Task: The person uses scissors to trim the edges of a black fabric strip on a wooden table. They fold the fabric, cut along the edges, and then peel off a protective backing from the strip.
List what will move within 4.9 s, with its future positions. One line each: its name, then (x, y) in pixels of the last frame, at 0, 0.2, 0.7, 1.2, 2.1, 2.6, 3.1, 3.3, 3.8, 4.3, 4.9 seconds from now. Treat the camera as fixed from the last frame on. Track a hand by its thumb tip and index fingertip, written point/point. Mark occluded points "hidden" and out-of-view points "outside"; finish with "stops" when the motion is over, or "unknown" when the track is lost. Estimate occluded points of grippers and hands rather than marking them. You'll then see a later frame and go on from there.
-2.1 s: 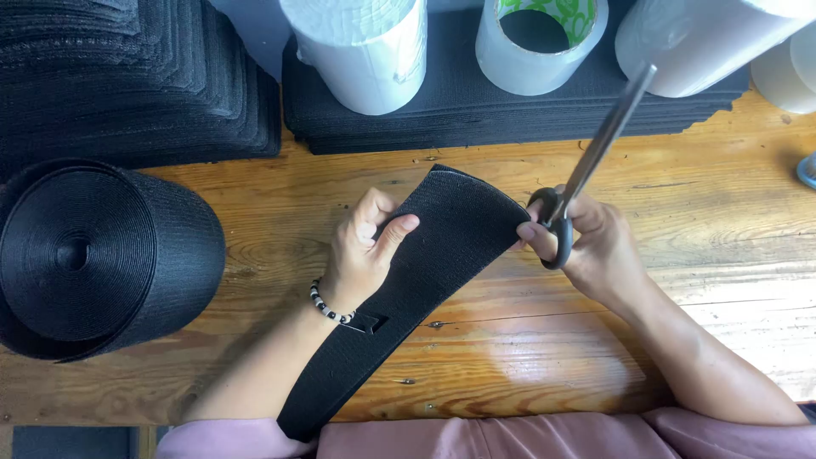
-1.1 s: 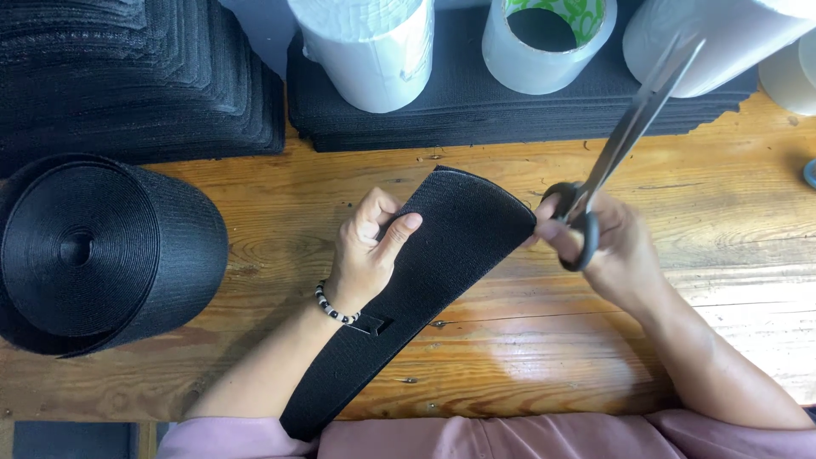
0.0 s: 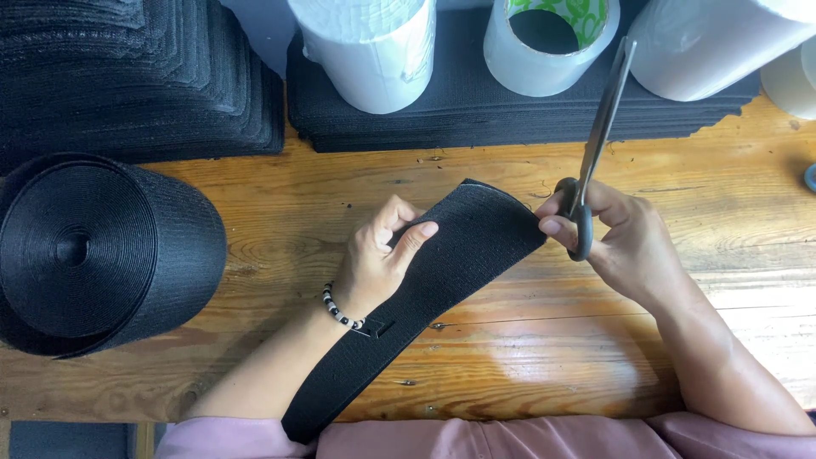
black fabric strip: (403, 311) (407, 316) (413, 322) (412, 322) (383, 312) (375, 300) (376, 302) (376, 301) (370, 290) stops
black-handled scissors: (588, 172) (580, 176) (569, 191) (571, 191) (576, 194) (565, 179) (573, 189) (570, 183) (594, 161) (568, 182) (552, 205)
left hand: (430, 226)/(414, 234) (442, 234)/(425, 238) (457, 238)/(445, 245) (456, 239)/(444, 240) (456, 208)/(450, 210) (461, 228)/(461, 226) (461, 226)/(463, 222) (468, 229)/(464, 221) (439, 212)/(432, 203) (434, 204)/(424, 201) (432, 203)/(424, 209)
right hand: (542, 223)/(547, 217) (537, 227)/(542, 217) (527, 223)/(535, 214) (527, 222)/(533, 211) (529, 215)/(538, 203) (523, 218)/(531, 205) (524, 220)/(532, 210) (526, 219)/(534, 210) (551, 209)/(554, 213) (543, 232)/(543, 236) (528, 255)/(552, 250)

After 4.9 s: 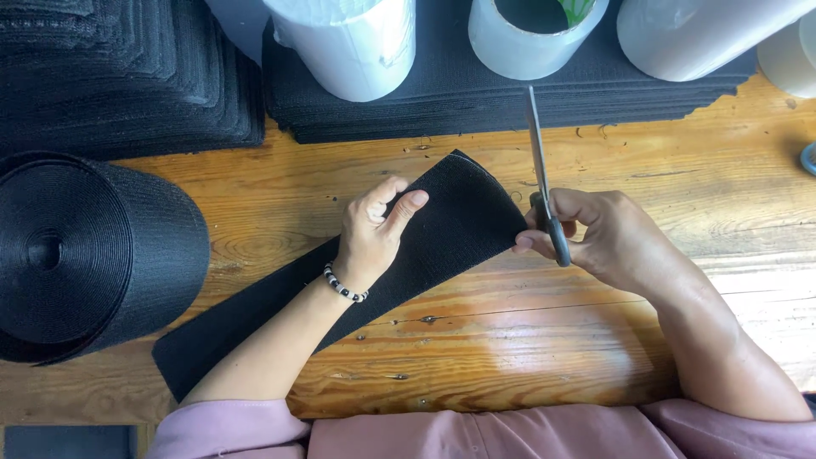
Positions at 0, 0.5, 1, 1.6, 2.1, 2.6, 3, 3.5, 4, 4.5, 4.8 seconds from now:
black-handled scissors: (543, 194) (578, 162) (547, 181) (555, 182) (568, 158) (545, 196) (558, 188) (531, 188) (523, 186) (517, 182) (516, 183)
left hand: (420, 194)/(412, 200) (421, 189)/(407, 209) (425, 192)/(411, 213) (425, 195)/(413, 211) (427, 197)/(410, 215) (433, 212)/(426, 198) (441, 216)/(438, 208) (446, 212)/(443, 214) (463, 206)/(450, 196) (460, 206)/(450, 203) (461, 208)/(453, 204)
right hand: (519, 246)/(543, 239) (541, 220)/(541, 233) (523, 234)/(531, 239) (521, 238)/(529, 237) (533, 221)/(536, 232) (532, 247)/(543, 246) (552, 242)/(561, 232) (508, 224)/(520, 218) (500, 225)/(511, 217) stops

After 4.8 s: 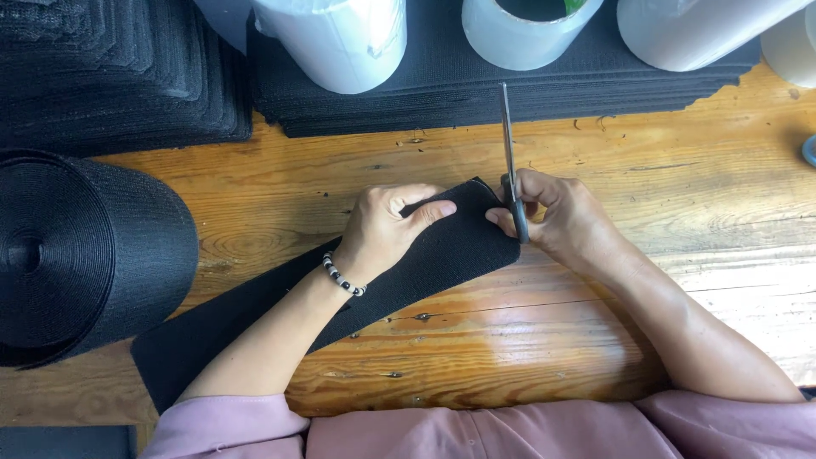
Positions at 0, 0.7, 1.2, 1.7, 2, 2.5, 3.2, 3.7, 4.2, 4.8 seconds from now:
black-handled scissors: (511, 177) (524, 168) (523, 181) (550, 157) (550, 160) (525, 181) (547, 160) (551, 189) (542, 207) (534, 234)
left hand: (455, 204)/(447, 200) (440, 190)/(427, 180) (438, 194)/(429, 185) (421, 184)/(413, 183) (416, 177)/(406, 179) (407, 178)/(394, 189) (415, 179)/(402, 183) (448, 209)/(440, 205) (446, 207)/(434, 211) (441, 209)/(426, 211)
right hand: (494, 217)/(503, 212) (503, 226)/(513, 227) (504, 236)/(517, 237) (510, 220)/(515, 221) (513, 225)/(517, 227) (483, 226)/(492, 221) (504, 218)/(513, 208) (555, 251)/(576, 215) (554, 267)/(575, 228) (546, 303)/(567, 255)

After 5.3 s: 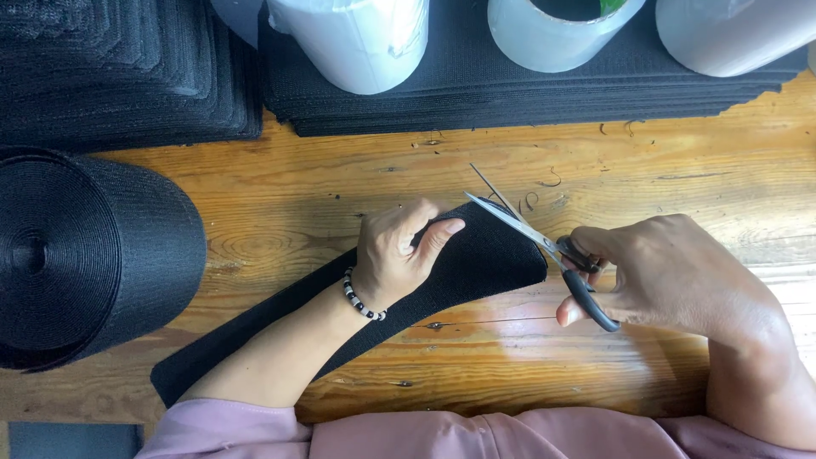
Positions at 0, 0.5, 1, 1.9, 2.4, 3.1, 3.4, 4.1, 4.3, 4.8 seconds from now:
left hand: (457, 224)/(446, 219) (453, 225)/(439, 226) (448, 225)/(439, 222) (450, 228)/(442, 220) (449, 228)/(443, 220) (450, 229)/(442, 223) (451, 226)/(437, 225) (454, 230)/(432, 236) (452, 228)/(429, 236) (457, 235)/(443, 235)
right hand: (557, 319)/(597, 278) (556, 323)/(598, 277) (550, 322)/(599, 278) (542, 308)/(600, 270) (543, 306)/(600, 271) (537, 310)/(601, 273) (538, 307)/(602, 268) (536, 311)/(598, 271) (538, 306)/(601, 268) (536, 316)/(594, 276)

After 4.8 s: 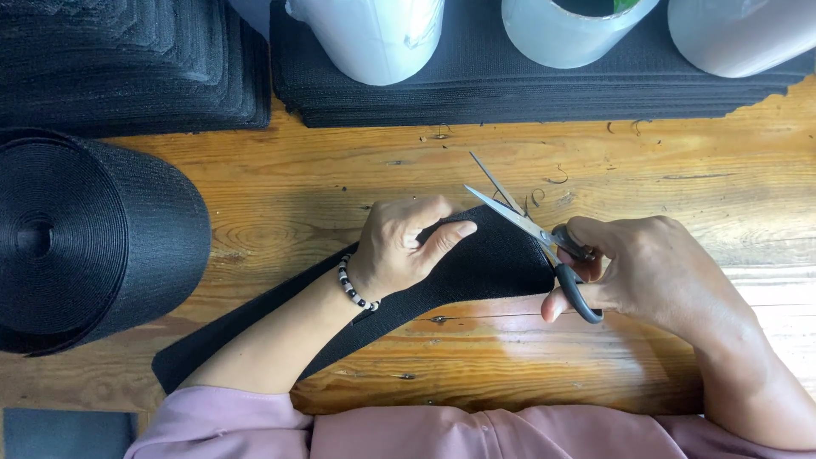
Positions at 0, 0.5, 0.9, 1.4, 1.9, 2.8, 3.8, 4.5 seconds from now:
black-handled scissors: (543, 237) (539, 229) (541, 237) (539, 234) (538, 236) (537, 235) (582, 217) (560, 231)
left hand: (466, 227)/(451, 228) (463, 224)/(439, 232) (466, 232)/(451, 234) (464, 229)/(440, 236) (468, 232)/(433, 242) (472, 235)/(442, 242) (473, 228)/(463, 226) (477, 231)/(461, 232)
right hand: (540, 311)/(599, 273) (541, 301)/(591, 272) (537, 313)/(574, 276) (537, 306)/(591, 272) (535, 311)/(585, 274) (533, 310)/(582, 273) (580, 294)/(593, 251) (565, 299)/(616, 258)

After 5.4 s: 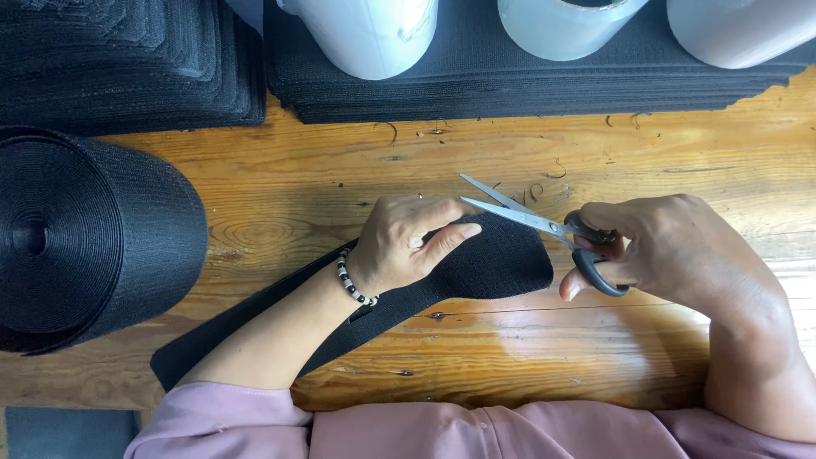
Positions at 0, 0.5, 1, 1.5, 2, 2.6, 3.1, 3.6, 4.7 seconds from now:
black fabric strip: (362, 297) (361, 296) (361, 297) (362, 296) (367, 285) (366, 287) (364, 286) (364, 280) (255, 201)
black-handled scissors: (555, 228) (552, 222) (547, 220) (553, 213) (544, 177) (566, 172) (561, 173) (560, 172) (606, 176)
left hand: (473, 229)/(472, 222) (469, 224)/(467, 220) (473, 226)/(474, 218) (469, 219)/(448, 224) (470, 203)/(451, 201) (466, 193)/(449, 200) (464, 195)/(454, 196) (470, 182)/(461, 173) (161, 170)/(123, 118)
right hand: (563, 291)/(619, 255) (557, 282)/(624, 250) (555, 277)/(615, 250) (551, 269)/(612, 247) (527, 251)/(543, 217) (555, 232)/(545, 212) (541, 234)/(544, 209) (522, 218)/(536, 215) (636, 225)/(652, 165)

